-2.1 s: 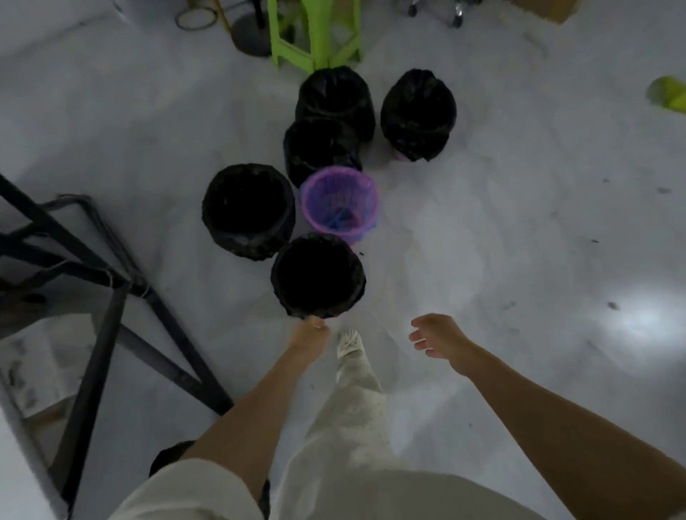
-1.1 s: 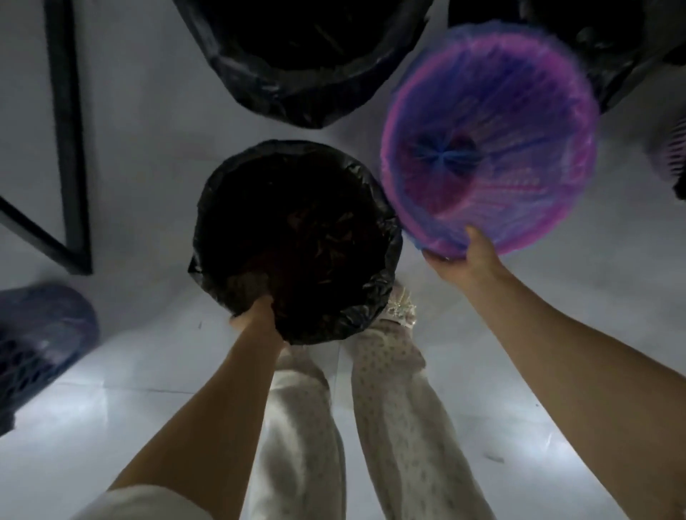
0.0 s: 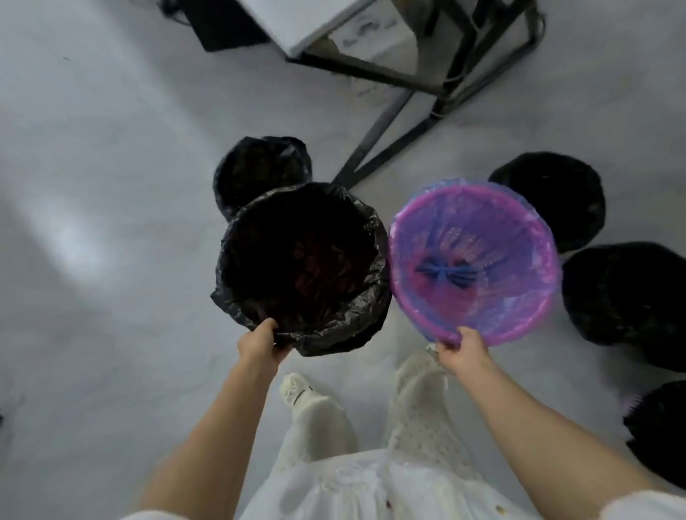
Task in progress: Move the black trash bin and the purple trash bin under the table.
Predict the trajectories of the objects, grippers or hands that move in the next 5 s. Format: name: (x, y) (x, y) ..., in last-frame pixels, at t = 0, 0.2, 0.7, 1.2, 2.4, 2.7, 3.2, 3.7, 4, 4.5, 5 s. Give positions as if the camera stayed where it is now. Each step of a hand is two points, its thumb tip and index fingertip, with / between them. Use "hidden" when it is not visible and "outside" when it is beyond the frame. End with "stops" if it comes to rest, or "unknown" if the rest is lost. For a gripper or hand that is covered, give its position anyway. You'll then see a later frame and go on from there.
pink bin with black liner: (302, 268) (190, 284) outside outside outside outside outside outside outside outside outside
purple bin with blue liner: (474, 263) (365, 253) (139, 124) outside outside outside outside outside outside outside outside
left hand: (280, 328)/(279, 325) (169, 351)/(168, 346) outside outside outside outside outside outside outside outside outside
right hand: (448, 335)/(459, 332) (342, 333)/(354, 324) (157, 191)/(147, 179) outside/(27, 2) outside outside outside outside outside outside outside

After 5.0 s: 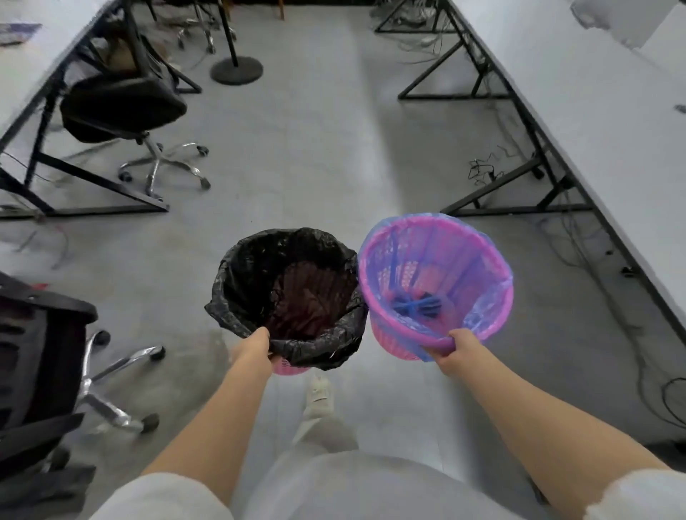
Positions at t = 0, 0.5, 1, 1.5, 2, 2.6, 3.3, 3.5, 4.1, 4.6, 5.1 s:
pink bin with black liner: (287, 298) (317, 187) (328, 176) (333, 193) (335, 152) (335, 62) outside outside outside outside outside
purple bin with blue liner: (435, 285) (424, 163) (411, 165) (409, 183) (405, 179) stops
left hand: (270, 340)/(266, 338) (313, 184)/(306, 193) (334, 172)/(332, 173) (332, 186)/(330, 188) (321, 129)/(321, 130) (317, 27)/(314, 33) outside outside outside outside outside
right hand: (441, 338)/(440, 326) (420, 185)/(417, 179) (405, 181)/(401, 179) (403, 194)/(400, 199) (371, 132)/(369, 126) (367, 30)/(366, 31) outside outside outside outside outside

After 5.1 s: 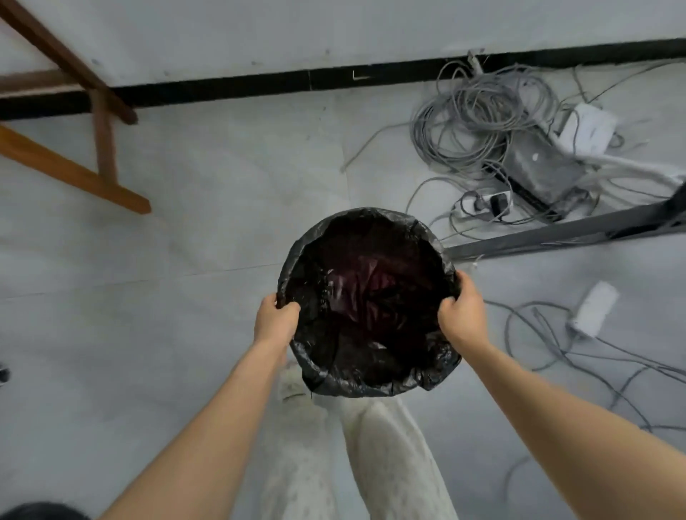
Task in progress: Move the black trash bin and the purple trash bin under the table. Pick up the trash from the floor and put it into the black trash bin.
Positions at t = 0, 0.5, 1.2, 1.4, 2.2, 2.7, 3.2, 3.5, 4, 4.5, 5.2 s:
pink bin with black liner: (370, 302) (381, 257) (385, 256) (385, 256) (385, 256) hidden hidden hidden hidden hidden hidden
left hand: (294, 310)/(295, 297) (331, 254)/(324, 245) (347, 257)/(346, 259) (374, 304)/(370, 301) outside outside unknown
right hand: (454, 300)/(457, 271) (430, 261)/(437, 239) (407, 301)/(407, 291) (436, 377)/(433, 359) outside outside unknown

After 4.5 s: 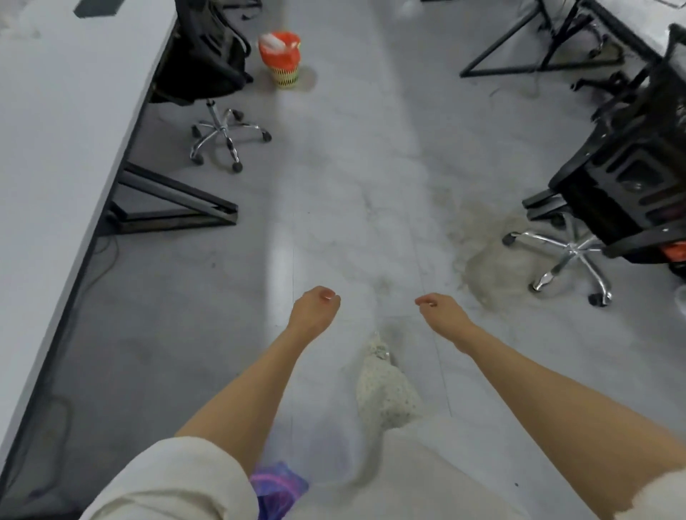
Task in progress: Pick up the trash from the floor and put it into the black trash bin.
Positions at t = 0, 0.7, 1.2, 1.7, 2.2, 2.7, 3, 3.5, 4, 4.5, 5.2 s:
left hand: (337, 297)/(333, 296) (296, 81)/(294, 95) (313, 0)/(312, 10) outside outside outside outside outside outside outside outside
right hand: (425, 303)/(415, 300) (351, 74)/(350, 82) (349, 0)/(348, 9) outside outside outside outside outside outside outside outside

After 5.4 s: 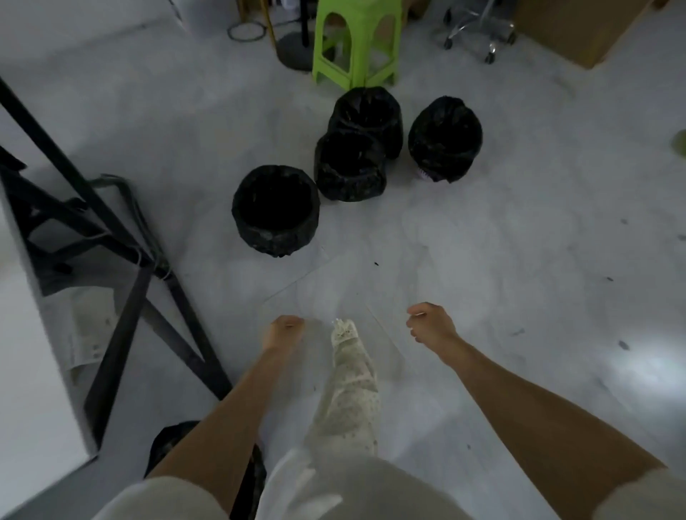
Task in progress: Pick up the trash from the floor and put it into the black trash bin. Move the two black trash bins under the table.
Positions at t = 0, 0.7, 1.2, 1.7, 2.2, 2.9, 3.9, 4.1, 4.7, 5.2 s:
small dark scrap of trash: (376, 263) (376, 263) (348, 235) (312, 200) hidden hidden hidden hidden hidden hidden
large black-lined trash bin: (275, 209) (275, 209) (275, 209) (275, 209) (275, 209) (261, 197) (132, 37) (98, 19) (34, 45) (55, 133)
small black-lined trash bin: (350, 165) (350, 165) (350, 165) (350, 165) (350, 165) (339, 151) outside outside outside (59, 52)
left hand: (304, 325)/(311, 329) (337, 278)/(328, 275) (343, 290)/(332, 278) (325, 240)/(319, 236) (315, 206)/(317, 217) (300, 192)/(298, 196) (148, 27)/(153, 41) (119, 5)/(126, 23) (55, 32)/(60, 35) (85, 111)/(92, 122)
right hand: (410, 322)/(403, 314) (376, 258)/(376, 255) (375, 264)/(376, 263) (315, 200)/(313, 198) (348, 187)/(345, 190) (344, 171)/(341, 177) outside/(216, 13) outside outside/(95, 4) (79, 53)/(86, 63)

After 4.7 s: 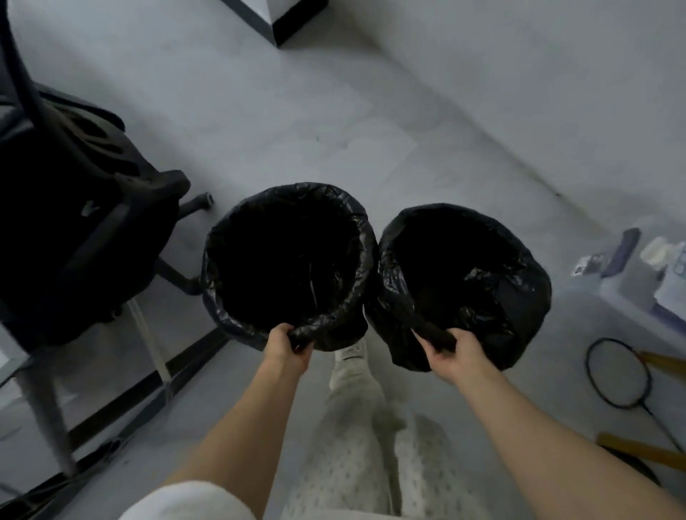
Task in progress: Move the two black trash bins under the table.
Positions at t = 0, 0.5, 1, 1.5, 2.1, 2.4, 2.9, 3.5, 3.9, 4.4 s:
large black-lined trash bin: (289, 267) (244, 259) (254, 255) (254, 255) (254, 255) hidden hidden hidden hidden hidden
small black-lined trash bin: (459, 285) (374, 211) (361, 193) (351, 73) outside outside outside outside outside outside
left hand: (297, 327)/(301, 328) (282, 292)/(278, 294) (303, 282)/(306, 299) (273, 88)/(250, 113) outside outside outside outside outside outside
right hand: (435, 331)/(423, 329) (375, 250)/(370, 253) (379, 225)/(378, 230) (406, 84)/(406, 84) outside outside outside outside outside outside

